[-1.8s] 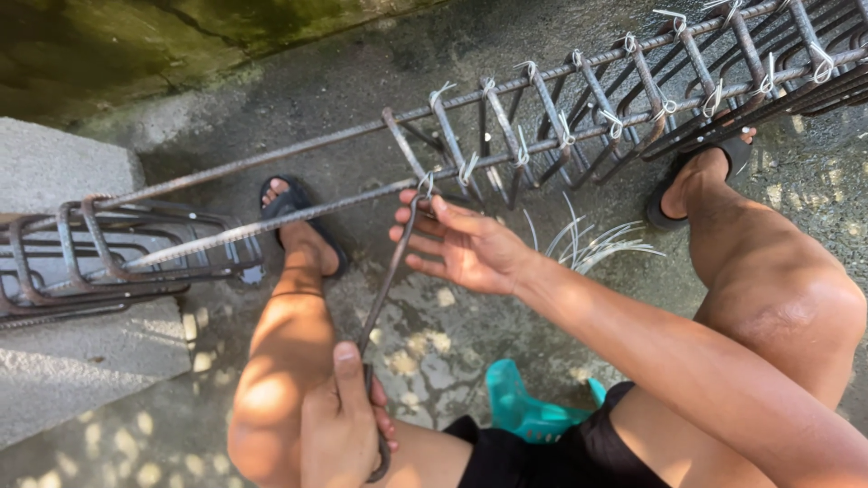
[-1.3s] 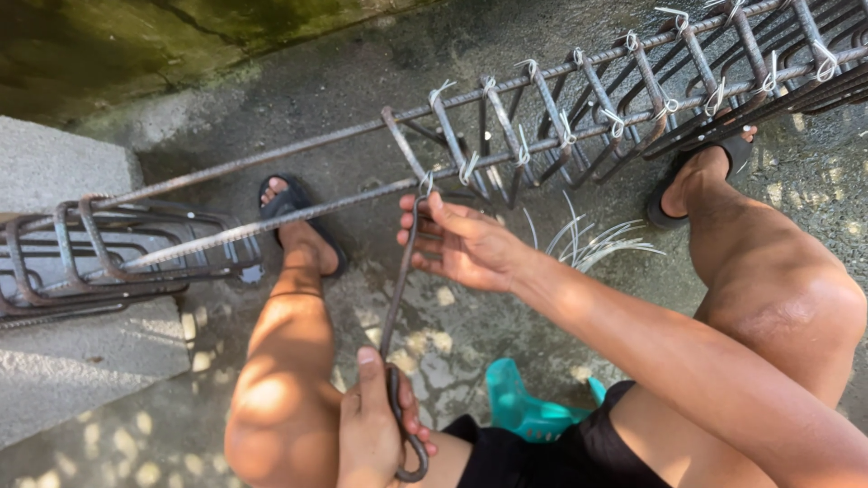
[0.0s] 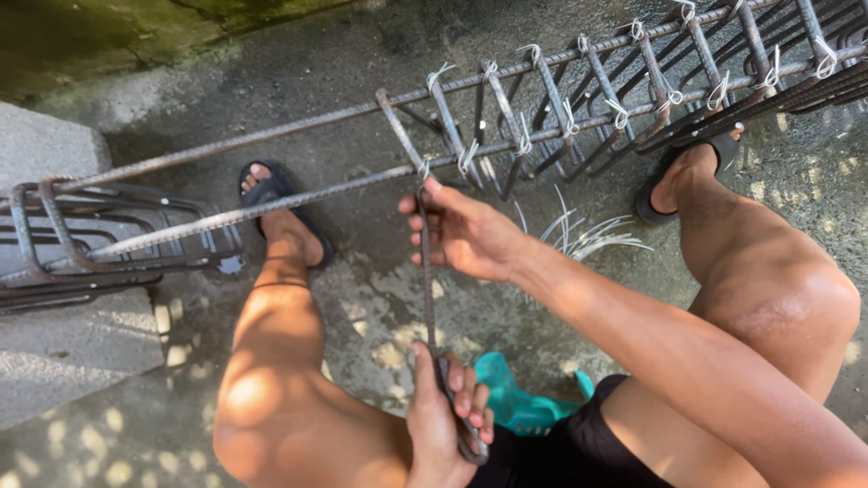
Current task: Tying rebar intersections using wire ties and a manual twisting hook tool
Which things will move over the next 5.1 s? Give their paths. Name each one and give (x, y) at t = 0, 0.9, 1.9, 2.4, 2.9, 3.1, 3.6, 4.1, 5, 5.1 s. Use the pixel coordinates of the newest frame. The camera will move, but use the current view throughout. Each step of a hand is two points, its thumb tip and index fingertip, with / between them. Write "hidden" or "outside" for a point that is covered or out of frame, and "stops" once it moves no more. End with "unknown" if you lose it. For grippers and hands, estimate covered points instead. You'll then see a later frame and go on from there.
steel rebar twisting hook: (430, 323) (440, 324) (444, 317) (445, 319) (446, 316) (447, 316) (446, 315) (445, 317) (392, 319) (374, 313)
left hand: (414, 344)/(458, 383) (437, 354)/(477, 391) (442, 349)/(479, 389) (446, 353)/(483, 390) (447, 352)/(485, 389) (447, 353)/(485, 388) (446, 353)/(484, 386) (448, 357)/(487, 390) (403, 370)/(435, 378) (391, 373)/(424, 379)
right hand: (431, 184)/(400, 210) (416, 190)/(406, 213) (423, 202)/(421, 141) (407, 199)/(424, 153) (405, 194)/(426, 152) (402, 192)/(424, 156) (402, 183)/(424, 156) (401, 182)/(424, 162) (420, 195)/(422, 153) (412, 188)/(422, 151)

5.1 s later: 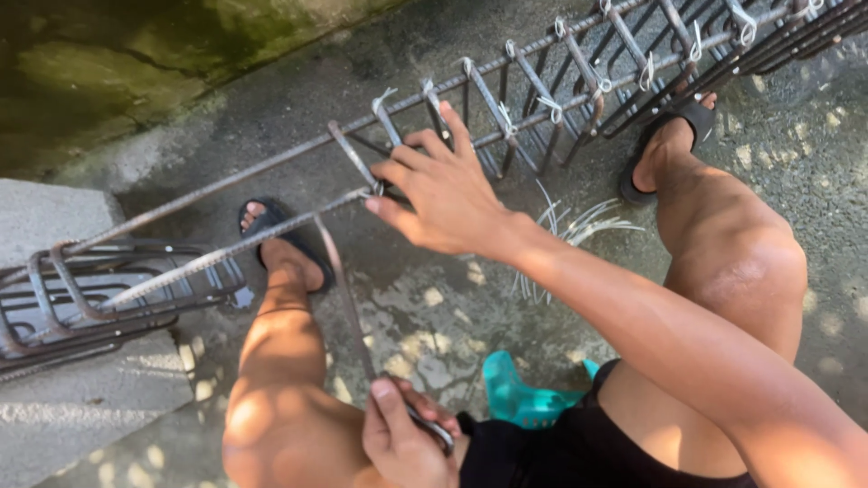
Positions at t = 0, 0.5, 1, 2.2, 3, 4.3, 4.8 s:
steel rebar twisting hook: (357, 332) (297, 236) (323, 207) (324, 203) (327, 200) (322, 202) (277, 178)
left hand: (378, 388)/(411, 390) (304, 280)/(334, 285) (325, 240)/(352, 245) (330, 234)/(358, 240) (333, 233)/(362, 240) (330, 224)/(359, 230) (294, 223)/(322, 218)
right hand: (373, 210)/(380, 173) (363, 198)/(383, 177) (367, 198)/(383, 178) (372, 190)/(366, 152) (374, 192)/(372, 155) (371, 192)/(367, 153) (368, 185)/(359, 145)

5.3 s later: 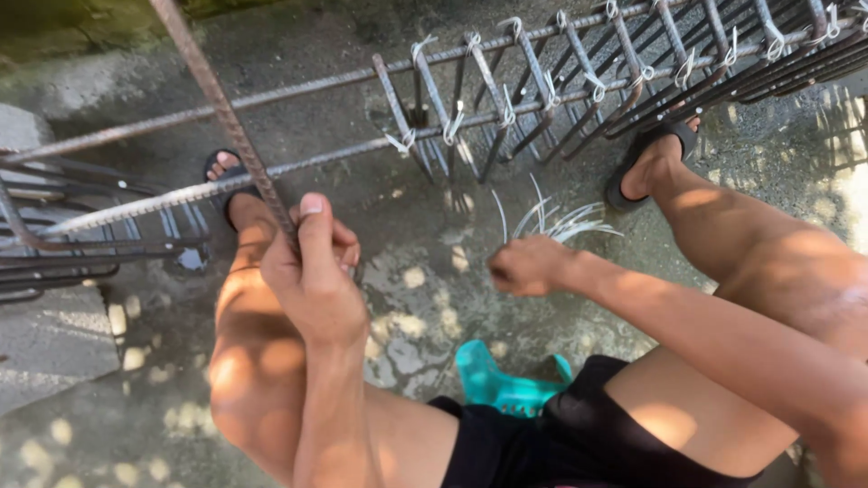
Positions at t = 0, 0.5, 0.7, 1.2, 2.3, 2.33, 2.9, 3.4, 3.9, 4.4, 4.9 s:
steel rebar twisting hook: (247, 152) (265, 134) (283, 124) (330, 125) (449, 207) (458, 213) (435, 214) (421, 208) (412, 216) (406, 192) (392, 153)
silver wire tie: hidden hidden hidden hidden (487, 254) (489, 252) (477, 229) (486, 214) (483, 220) (479, 184) (453, 118)
left hand: (314, 199)/(353, 238) (334, 202)/(361, 236) (345, 208)/(364, 238) (371, 201)/(391, 235) (428, 242)/(426, 236) (432, 251)/(432, 234) (420, 263)/(423, 263) (398, 260)/(408, 254) (397, 272)/(407, 267) (401, 266)/(406, 259) (418, 236)/(422, 222)
right hand: (496, 284)/(510, 277) (527, 247)/(532, 246) (529, 240)/(536, 248) (535, 238)/(540, 245) (509, 263)/(515, 257) (510, 261)/(520, 255) (529, 213)/(540, 226) (582, 213)/(575, 221) (578, 220)/(567, 222) (559, 204)/(554, 210) (483, 207)/(481, 199)

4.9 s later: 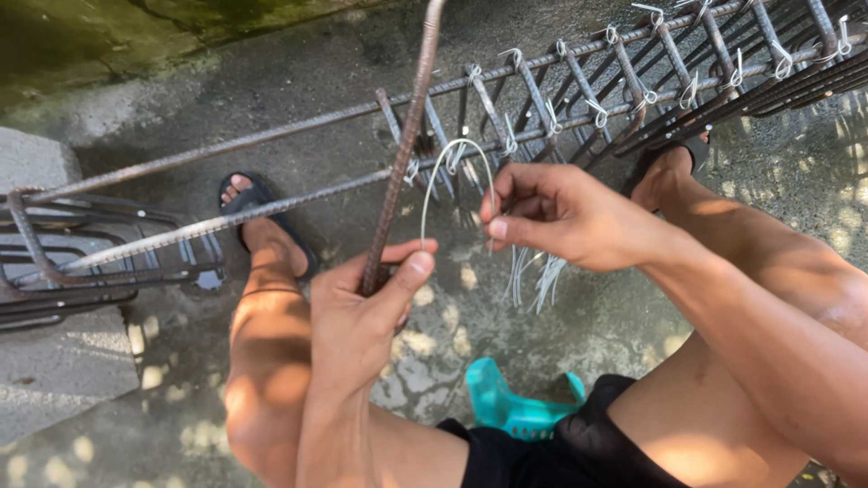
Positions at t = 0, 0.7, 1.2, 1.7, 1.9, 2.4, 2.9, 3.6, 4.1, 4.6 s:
steel rebar twisting hook: (399, 176) (422, 184) (445, 195) (502, 201) (516, 205) (527, 221) (515, 221) (487, 219) (476, 225) (449, 211)
silver wire tie: (460, 141) (448, 153) (448, 158) (504, 191) (504, 206) (503, 227) (495, 227) (487, 242) (481, 262) (460, 248)
left hand: (424, 258)/(428, 243) (443, 249)/(443, 239) (454, 267)/(453, 277) (493, 292)/(496, 302) (500, 296)/(503, 307) (508, 300)/(507, 317) (503, 293)/(494, 309) (484, 283)/(486, 298) (480, 293)/(483, 308) (461, 277)/(467, 295)
right hand: (490, 229)/(488, 221) (455, 240)/(459, 234) (463, 259)/(466, 245) (537, 230)/(468, 192) (530, 223)/(502, 191) (503, 222)/(483, 220) (485, 218)/(459, 206) (479, 207)/(468, 198) (471, 230)/(456, 220) (482, 266)/(462, 248)

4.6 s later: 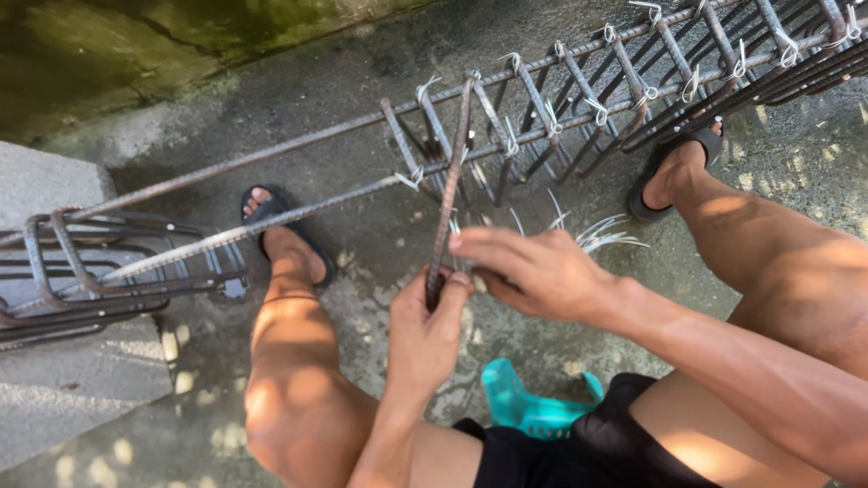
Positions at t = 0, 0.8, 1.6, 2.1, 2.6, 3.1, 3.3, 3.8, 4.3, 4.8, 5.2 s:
steel rebar twisting hook: (446, 210) (363, 216) (316, 208) (333, 206) (368, 196) (347, 186) (340, 170) (323, 129) (317, 124) (314, 143) (350, 171)
silver wire tie: (457, 247) (495, 170) (504, 132) (459, 124) (417, 145) (421, 142) (423, 141) (414, 146) (417, 145) (420, 145) (430, 142)
left hand: (460, 275)/(466, 293) (372, 247)/(371, 224) (327, 239)/(340, 220) (346, 236)/(368, 237) (370, 220)/(388, 235) (354, 212)/(375, 226) (333, 187)/(351, 204) (308, 120)/(328, 157) (310, 135)/(332, 163) (322, 161)/(349, 182) (339, 183)/(367, 194)
right hand: (479, 264)/(458, 246) (495, 194)/(491, 183) (513, 146)/(505, 146) (441, 138)/(453, 133) (408, 151)/(408, 132) (404, 149)/(404, 138) (406, 148)/(399, 125) (405, 148)/(396, 129) (407, 146)/(398, 130) (407, 148)/(399, 128) (412, 144)/(407, 125)

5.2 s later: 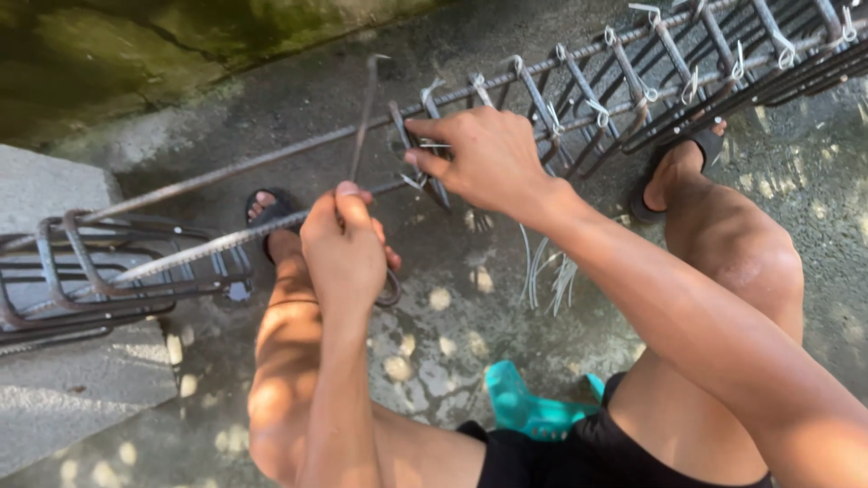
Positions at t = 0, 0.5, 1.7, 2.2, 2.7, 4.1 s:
steel rebar twisting hook: (353, 176) (310, 157) (313, 159) (306, 155) (280, 33) (293, 129)
silver wire tie: (431, 145) (431, 114) (394, 122) (407, 97) (410, 99) (406, 112)
left hand: (342, 188)/(370, 199) (302, 177)/(334, 188) (310, 176)/(338, 187) (305, 169)/(321, 184) (314, 38)/(292, 57) (295, 148)/(286, 132)
right hand: (414, 148)/(408, 129) (435, 89)/(430, 95) (401, 125)/(398, 125) (395, 147)/(398, 145) (386, 148)/(396, 146) (396, 121)/(404, 124)

